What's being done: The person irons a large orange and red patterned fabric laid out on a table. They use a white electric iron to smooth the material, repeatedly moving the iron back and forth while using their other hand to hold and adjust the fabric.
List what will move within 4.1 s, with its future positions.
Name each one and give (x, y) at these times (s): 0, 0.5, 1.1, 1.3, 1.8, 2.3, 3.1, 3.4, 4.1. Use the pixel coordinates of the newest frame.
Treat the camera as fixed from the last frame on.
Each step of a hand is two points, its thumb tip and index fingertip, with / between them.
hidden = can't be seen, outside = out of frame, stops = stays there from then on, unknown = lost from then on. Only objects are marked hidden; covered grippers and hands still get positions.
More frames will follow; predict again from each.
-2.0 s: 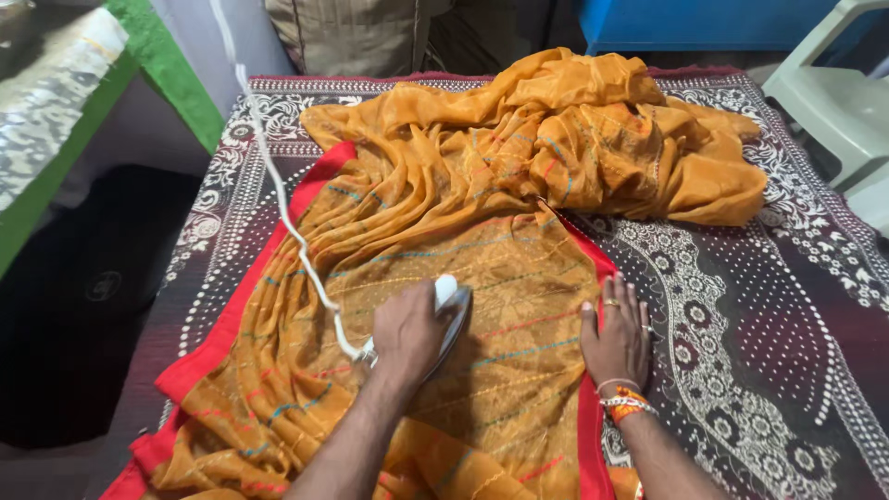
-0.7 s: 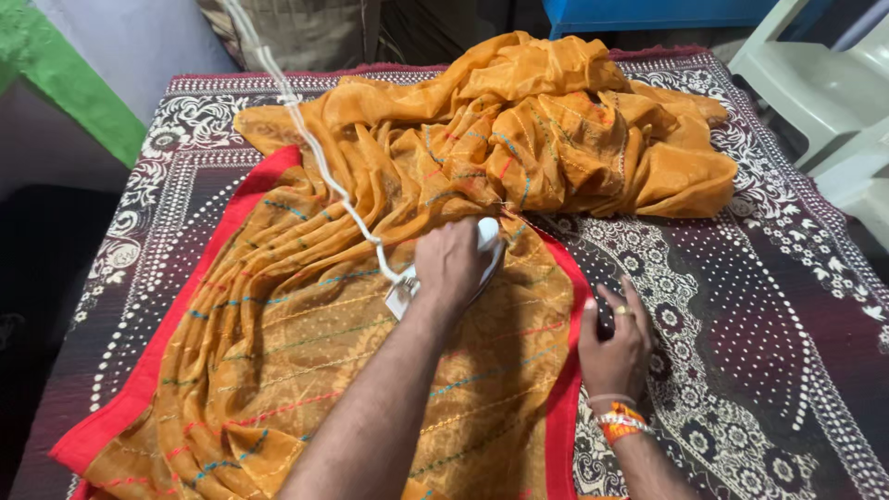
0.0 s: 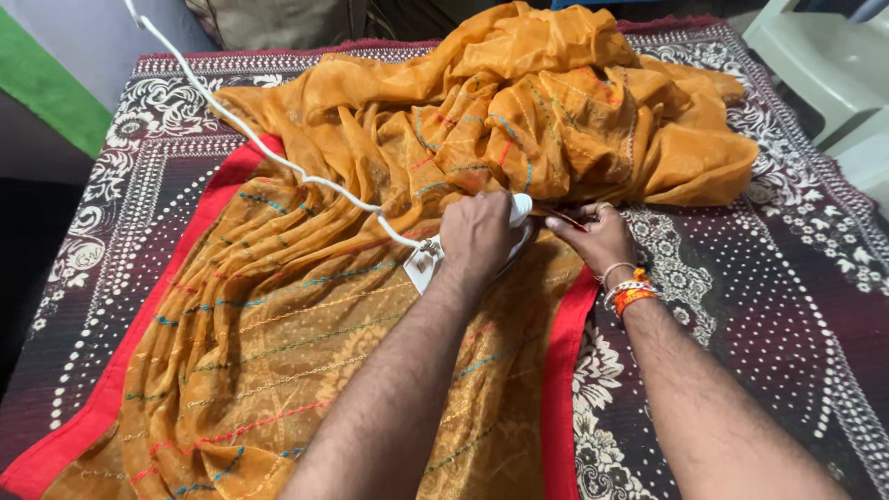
white electric iron: (475, 242) (410, 306) (487, 253) (448, 305) (494, 262) (484, 349) (518, 356) (529, 310) (403, 377)
orange fabric with red border: (420, 256) (404, 251) (406, 247) (405, 253) (407, 249) (403, 265) stops
left hand: (523, 221)/(502, 216) (457, 286)/(428, 278) (541, 231)/(521, 222) (505, 280)/(473, 275) (537, 239)/(515, 233) (528, 317)/(502, 316) (559, 327)/(536, 323) (564, 280)/(547, 279) (444, 358)/(424, 335)
right hand: (555, 223)/(576, 220) (576, 262)/(588, 254) (564, 267)/(615, 227) (558, 306)/(602, 267) (588, 308)/(603, 293) (568, 321)/(588, 310) (594, 320)/(597, 320) (598, 319)/(601, 337) (560, 346)/(567, 382)

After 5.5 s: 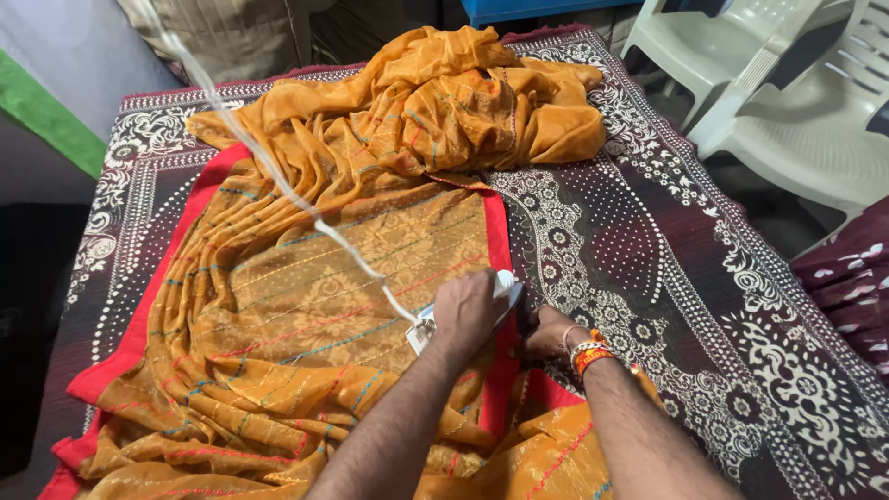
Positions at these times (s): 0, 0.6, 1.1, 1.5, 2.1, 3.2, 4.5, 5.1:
white electric iron: (468, 314) (405, 362) (392, 366) (389, 309) (360, 355) (387, 316) (447, 228) (466, 232)
left hand: (503, 297)/(487, 290) (442, 363)/(426, 345) (428, 354)/(409, 339) (414, 283)/(396, 286) (388, 333)/(368, 326) (412, 289)/(392, 288) (469, 202)/(457, 203) (489, 199)/(475, 202)
right hand: (515, 355)/(524, 335) (510, 353)/(521, 312) (510, 337)/(520, 296) (447, 301)/(467, 265) (450, 305)/(466, 264) (454, 310)/(475, 265) (501, 270)/(513, 234) (508, 269)/(517, 230)

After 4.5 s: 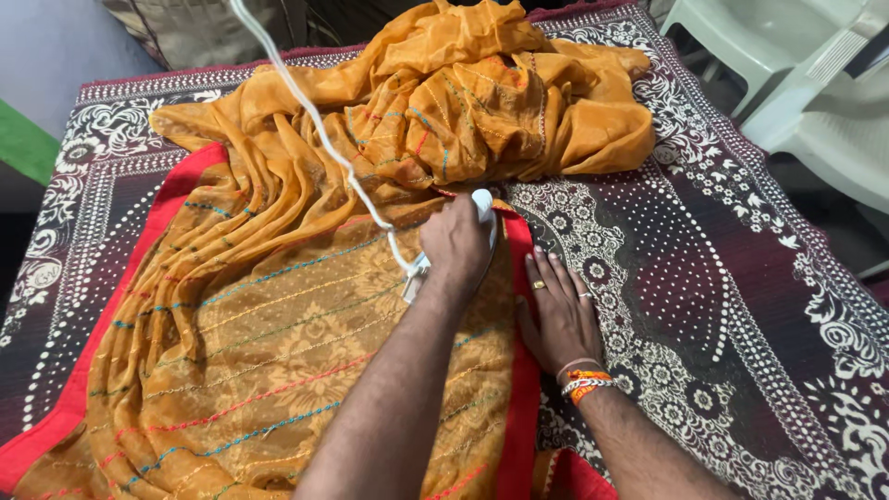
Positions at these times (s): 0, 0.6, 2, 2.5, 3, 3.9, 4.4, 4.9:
white electric iron: (457, 244) (479, 248) (438, 358) (338, 344) (328, 433) (132, 396) (52, 407) (8, 414)
orange fabric with red border: (361, 261) (361, 261) (361, 261) (361, 261) (361, 261) (369, 270) (399, 265) (312, 296)
left hand: (485, 215)/(470, 215) (509, 211)/(491, 213) (469, 332)/(451, 327) (364, 297)/(339, 306) (356, 410)/(323, 406) (136, 389)/(122, 407) (48, 408)/(53, 429) (1, 414)/(23, 436)
right hand: (520, 298)/(535, 254) (530, 299)/(542, 252) (509, 293)/(507, 256) (511, 290)/(508, 254) (444, 351)/(454, 299) (487, 350)/(505, 300) (568, 327)/(593, 281) (235, 481)/(203, 428)

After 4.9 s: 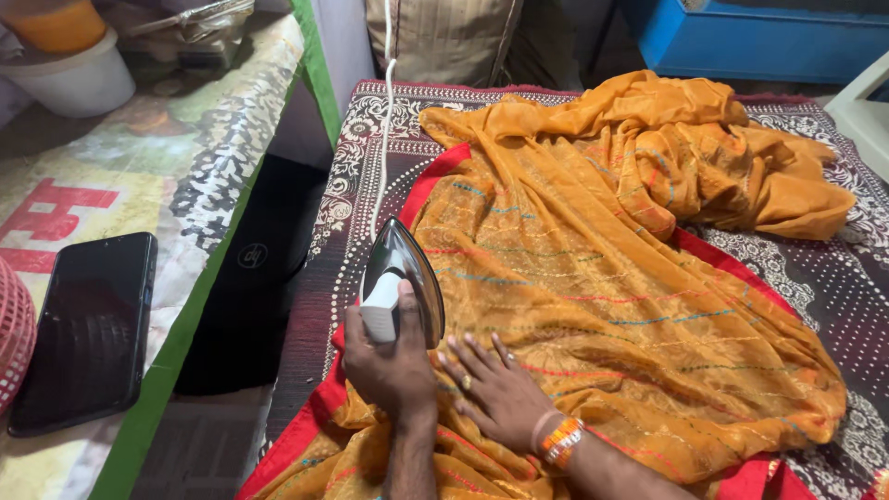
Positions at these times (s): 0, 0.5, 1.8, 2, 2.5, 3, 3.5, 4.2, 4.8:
white electric iron: (397, 289) (381, 292) (346, 273) (352, 273) (341, 282) (334, 282) (360, 309) (421, 309) (373, 284)
orange fabric with red border: (583, 267) (586, 281) (569, 278) (555, 281) (565, 279) (561, 263) (573, 263) stops
left hand: (407, 285)/(390, 309) (388, 279)/(369, 295) (360, 260)/(336, 289) (365, 261)/(341, 295) (354, 267)/(330, 294) (346, 270)/(324, 296) (380, 285)/(357, 300) (449, 285)/(435, 277) (392, 260)/(373, 253)
right hand: (458, 404)/(440, 354) (525, 461)/(508, 413) (368, 436)/(358, 424) (413, 404)/(409, 390) (444, 321)/(434, 301) (395, 252)/(393, 220) (485, 286)/(497, 249) (485, 287)/(486, 249) (477, 294)/(480, 256)

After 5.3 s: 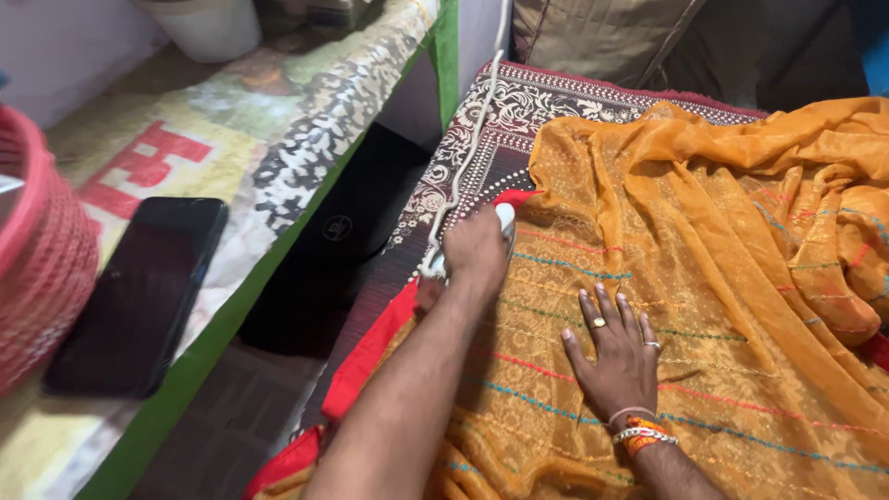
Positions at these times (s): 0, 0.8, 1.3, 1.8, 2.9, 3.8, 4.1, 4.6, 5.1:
white electric iron: (472, 250) (426, 311) (475, 261) (496, 280) (534, 290) (566, 289) (532, 393) (591, 260) (560, 349)
left hand: (494, 227)/(488, 226) (458, 297)/(437, 283) (501, 248)/(491, 238) (524, 266)/(511, 253) (560, 276)/(549, 265) (602, 267)/(580, 267) (571, 384)/(547, 365) (619, 241)/(604, 236) (593, 335)/(571, 321)
right hand: (565, 334)/(584, 289) (565, 333)/(584, 288) (566, 333)/(585, 289) (566, 333)/(594, 287) (670, 311)/(706, 286) (718, 383)/(754, 351) (712, 378)/(756, 345) (692, 385)/(735, 351) (692, 382)/(734, 347)

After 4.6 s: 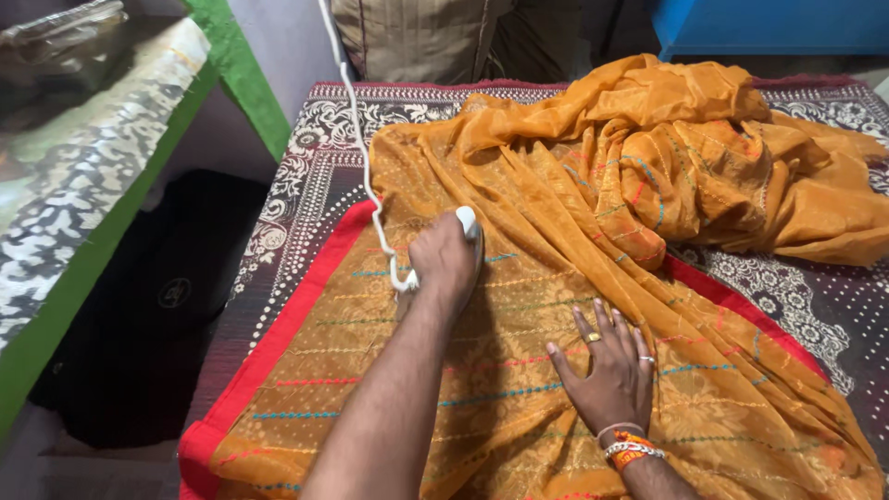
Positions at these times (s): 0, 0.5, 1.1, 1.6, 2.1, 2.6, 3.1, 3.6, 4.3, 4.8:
white electric iron: (449, 256) (429, 350) (449, 350) (454, 360) (479, 395) (499, 343) (443, 336) (472, 276) (472, 415) (498, 359)
left hand: (468, 231)/(454, 230) (456, 327)/(434, 320) (490, 347)/(470, 335) (490, 341)/(472, 328) (519, 392)/(498, 376) (535, 321)/(517, 317) (467, 318)/(447, 309) (499, 251)/(480, 249) (506, 391)/(480, 381) (541, 347)/(515, 332)
right hand: (550, 346)/(578, 304) (550, 343)/(577, 301) (559, 342)/(575, 302) (563, 340)/(578, 301) (585, 334)/(593, 298) (579, 337)/(589, 300) (566, 337)/(586, 303) (567, 339)/(587, 305) (592, 410)/(633, 367) (647, 419)/(682, 373)

